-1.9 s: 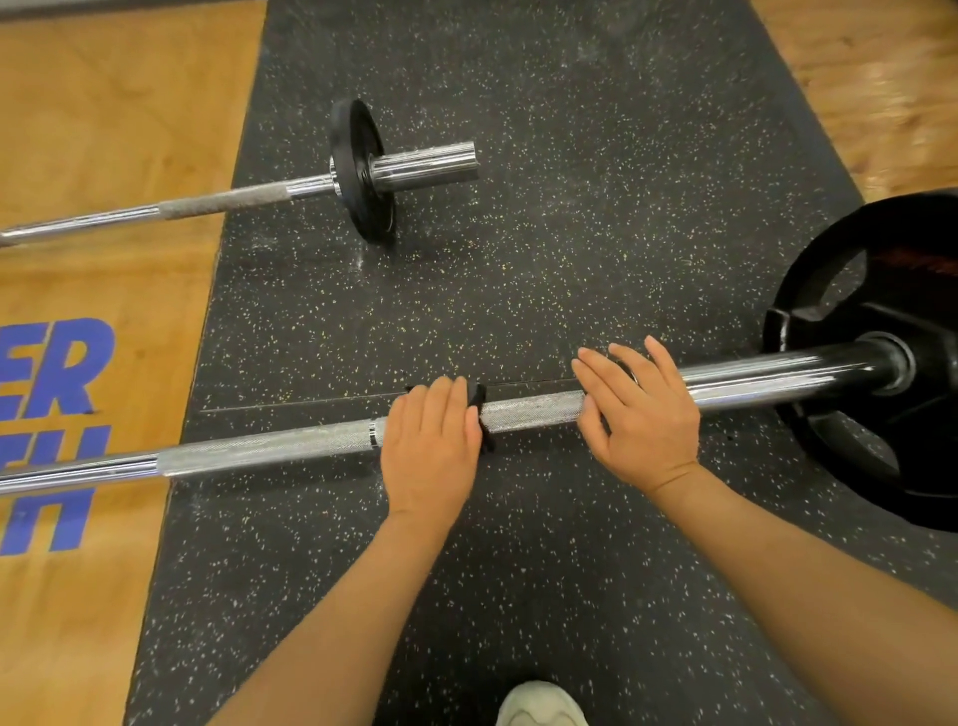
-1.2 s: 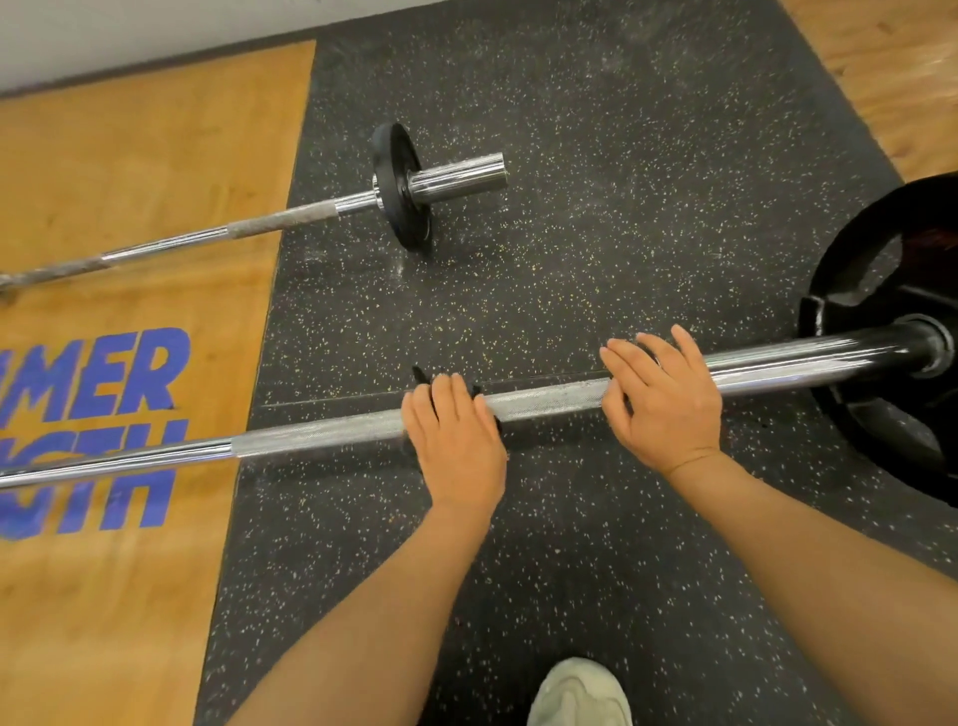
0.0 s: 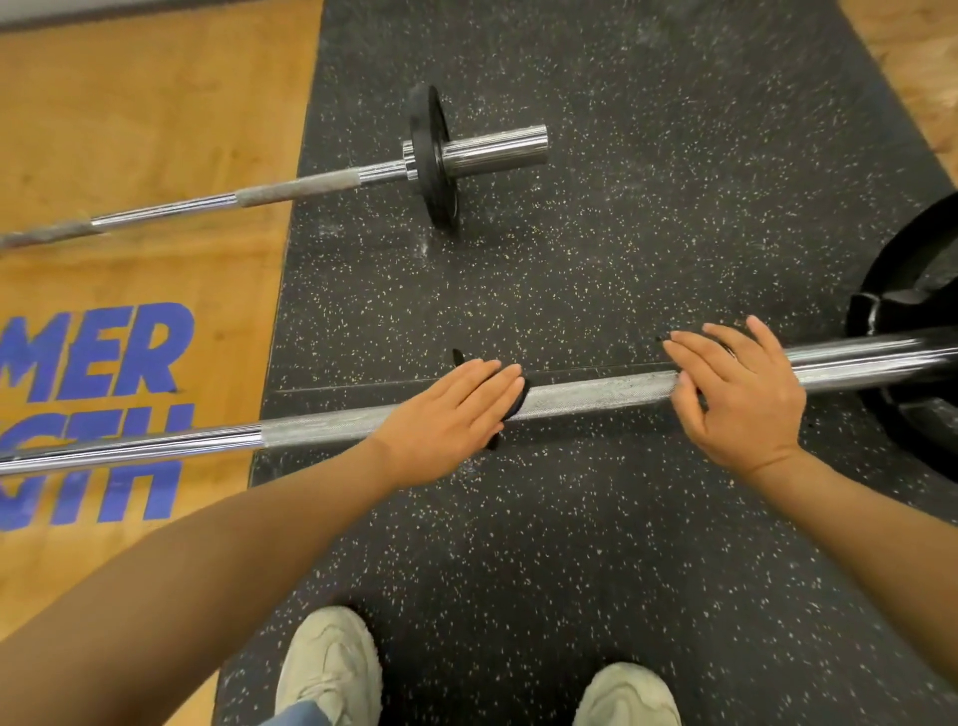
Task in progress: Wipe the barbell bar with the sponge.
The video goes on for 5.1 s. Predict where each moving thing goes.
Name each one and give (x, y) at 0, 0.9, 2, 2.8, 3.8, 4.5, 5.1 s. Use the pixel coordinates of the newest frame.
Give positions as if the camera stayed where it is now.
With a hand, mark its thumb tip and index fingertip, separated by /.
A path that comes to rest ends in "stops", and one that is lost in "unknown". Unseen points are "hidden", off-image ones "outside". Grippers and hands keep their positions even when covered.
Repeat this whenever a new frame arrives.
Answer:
black sponge: (491, 395) (546, 393) (567, 393) (570, 387) (465, 401) (442, 404) (361, 417)
left hand: (494, 418)/(509, 370) (549, 419)/(566, 369) (574, 412)/(574, 359) (594, 407)/(594, 355) (481, 409)/(475, 366) (464, 396)/(451, 370) (379, 402)/(367, 380)

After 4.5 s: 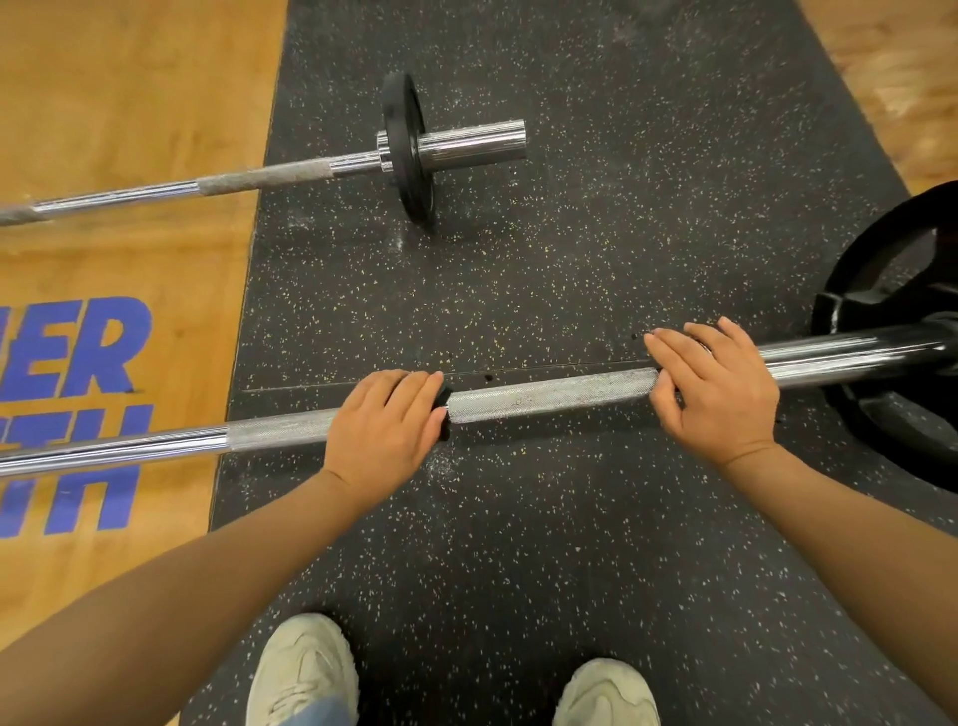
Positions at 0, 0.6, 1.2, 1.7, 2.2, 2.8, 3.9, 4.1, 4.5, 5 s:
black sponge: (419, 404) (334, 419) (327, 420) (306, 422) (290, 420) (284, 424) (417, 407) (321, 418) (296, 422) (258, 432)
left hand: (442, 396)/(428, 369) (353, 403)/(340, 379) (342, 403)/(329, 382) (323, 417)/(317, 379) (302, 412)/(296, 380) (295, 413)/(289, 383) (431, 392)/(420, 372) (325, 401)/(319, 373) (288, 405)/(285, 388) (254, 409)/(258, 401)

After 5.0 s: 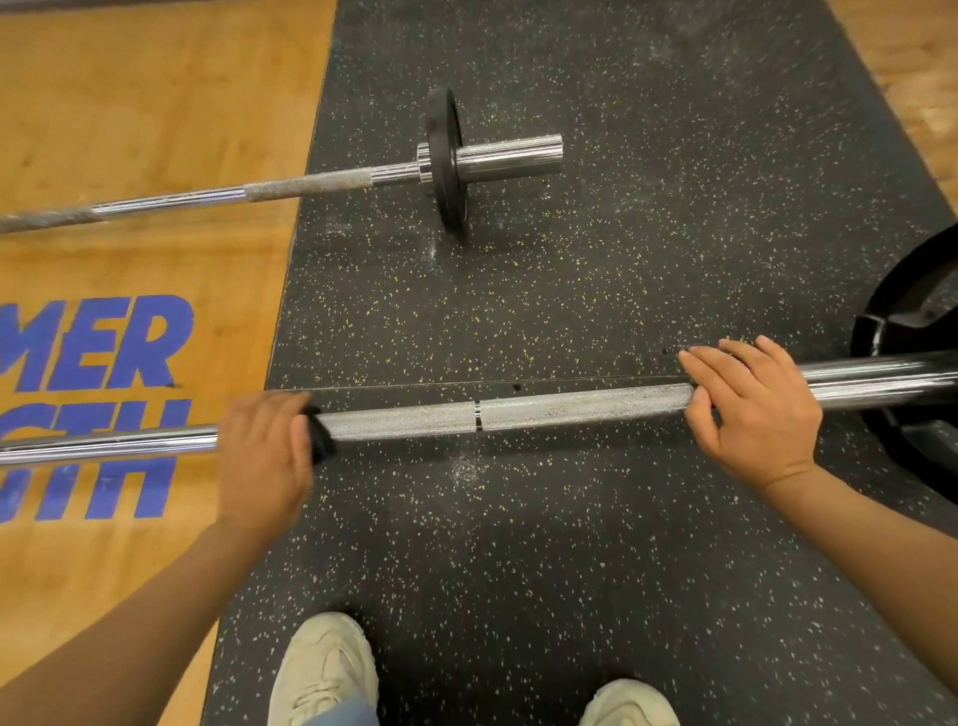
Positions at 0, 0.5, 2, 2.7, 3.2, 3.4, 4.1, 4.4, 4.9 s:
black sponge: (295, 430) (276, 428) (318, 427) (283, 416) (256, 421) (232, 425) (150, 430) (236, 431) (232, 433)
left hand: (294, 407)/(295, 400) (275, 417)/(266, 396) (327, 424)/(317, 397) (282, 403)/(268, 402) (260, 405)/(226, 389) (213, 400)/(179, 380) (138, 412)/(151, 429) (234, 410)/(238, 418) (231, 412)/(237, 418)
right hand: (703, 376)/(690, 349) (702, 376)/(690, 348) (701, 385)/(696, 346) (346, 399)/(355, 363) (348, 392)/(383, 393) (346, 387)/(380, 385) (358, 406)/(374, 380) stops

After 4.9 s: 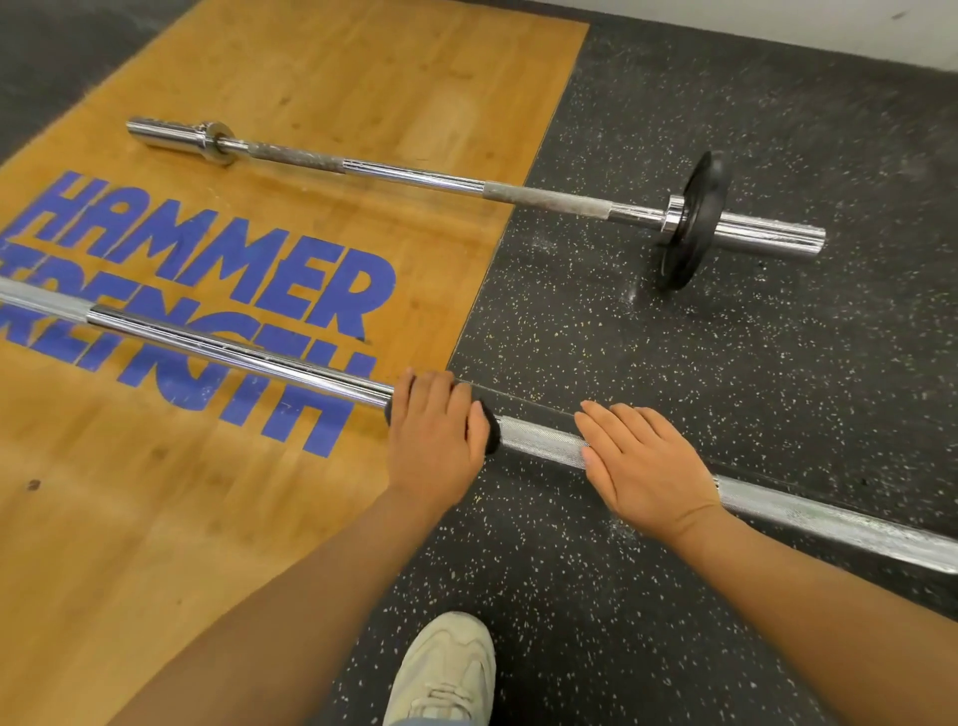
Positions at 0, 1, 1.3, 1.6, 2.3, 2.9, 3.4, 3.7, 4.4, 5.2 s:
black sponge: (452, 416) (344, 375) (438, 408) (327, 373) (350, 371) (336, 370) (342, 368) (294, 349) (275, 346) (351, 371)
left hand: (464, 398)/(454, 402) (348, 364)/(338, 372) (448, 401)/(436, 388) (332, 356)/(321, 364) (364, 366)/(341, 354) (348, 370)/(314, 343) (352, 358)/(322, 342) (316, 348)/(263, 325) (291, 336)/(237, 320) (363, 363)/(313, 337)
right hand: (585, 441)/(586, 411) (584, 438)/(589, 416) (586, 437)/(589, 413) (585, 437)/(590, 413) (584, 436)/(591, 417) (586, 436)/(592, 418) (584, 446)/(582, 411) (581, 463)/(555, 417) (554, 457)/(522, 415) (554, 456)/(524, 418)

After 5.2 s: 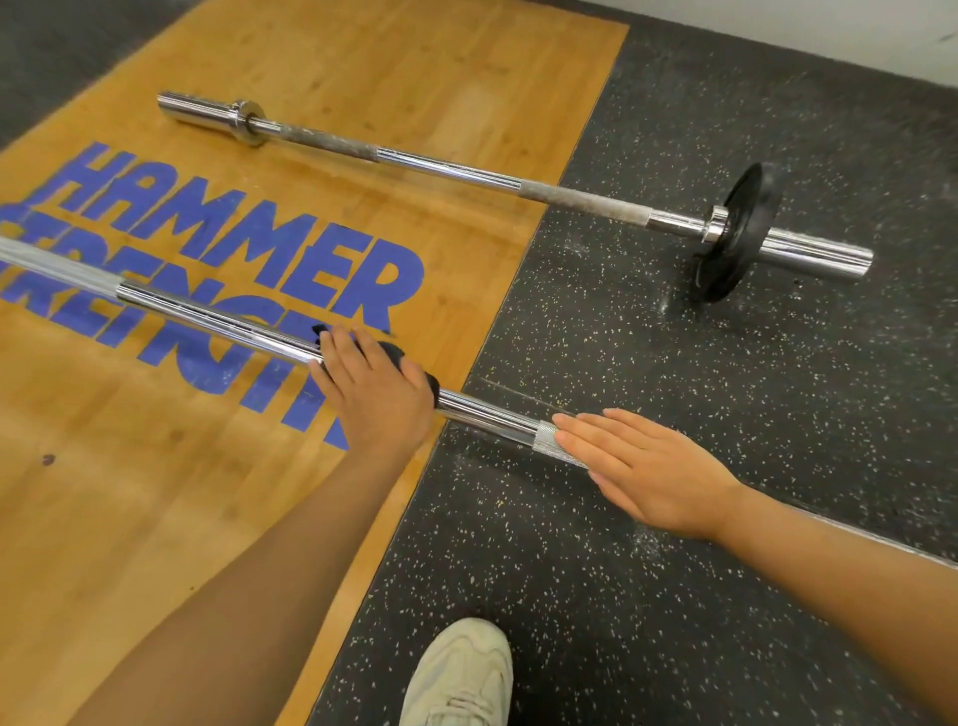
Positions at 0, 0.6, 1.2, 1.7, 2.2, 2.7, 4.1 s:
black sponge: (383, 365) (355, 352) (279, 329) (385, 370) (434, 389) (340, 351) (352, 277)
left hand: (396, 357)/(347, 328) (371, 342)/(310, 320) (288, 318)/(230, 300) (401, 359)/(362, 340) (446, 378)/(410, 366) (351, 348)/(325, 351) (406, 219)/(374, 263)
right hand: (591, 467)/(560, 425) (594, 468)/(561, 423) (591, 468)/(560, 424) (591, 472)/(559, 425) (593, 472)/(560, 424) (591, 467)/(561, 426) (568, 402)/(532, 367)

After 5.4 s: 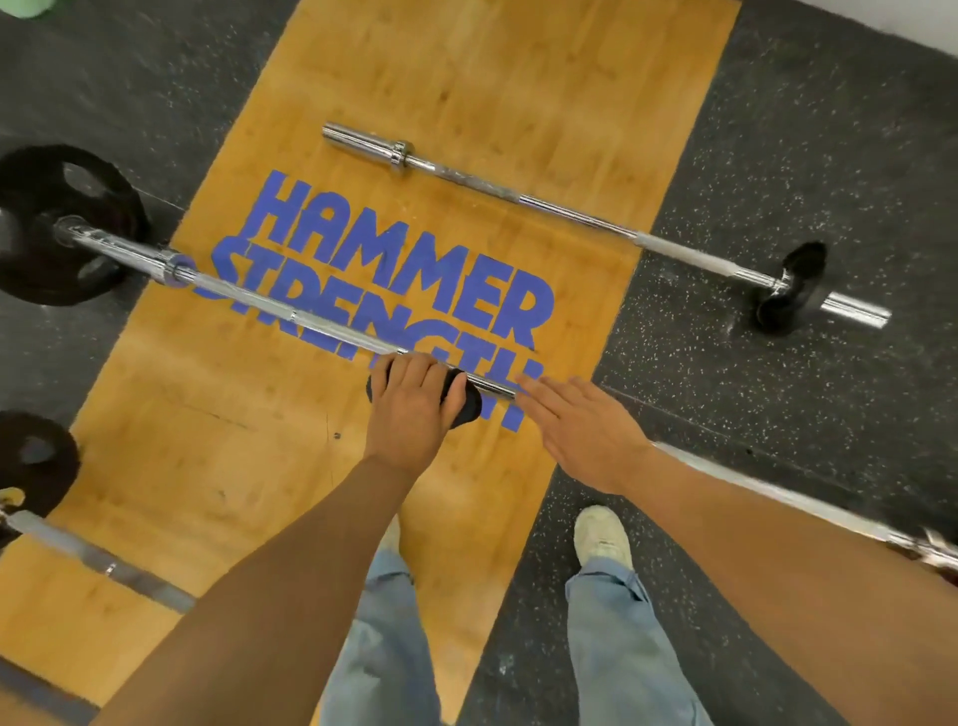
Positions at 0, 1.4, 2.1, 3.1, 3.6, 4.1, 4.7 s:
black sponge: (430, 394) (459, 368) (445, 360) (441, 358) (392, 343) (386, 339) (383, 338)
left hand: (456, 367)/(436, 372) (459, 356)/(454, 349) (451, 353)/(436, 347) (448, 355)/(430, 345) (399, 335)/(376, 324) (391, 338)/(373, 324) (389, 334)/(365, 316)
right hand: (549, 442)/(529, 396) (496, 390)/(502, 369) stops

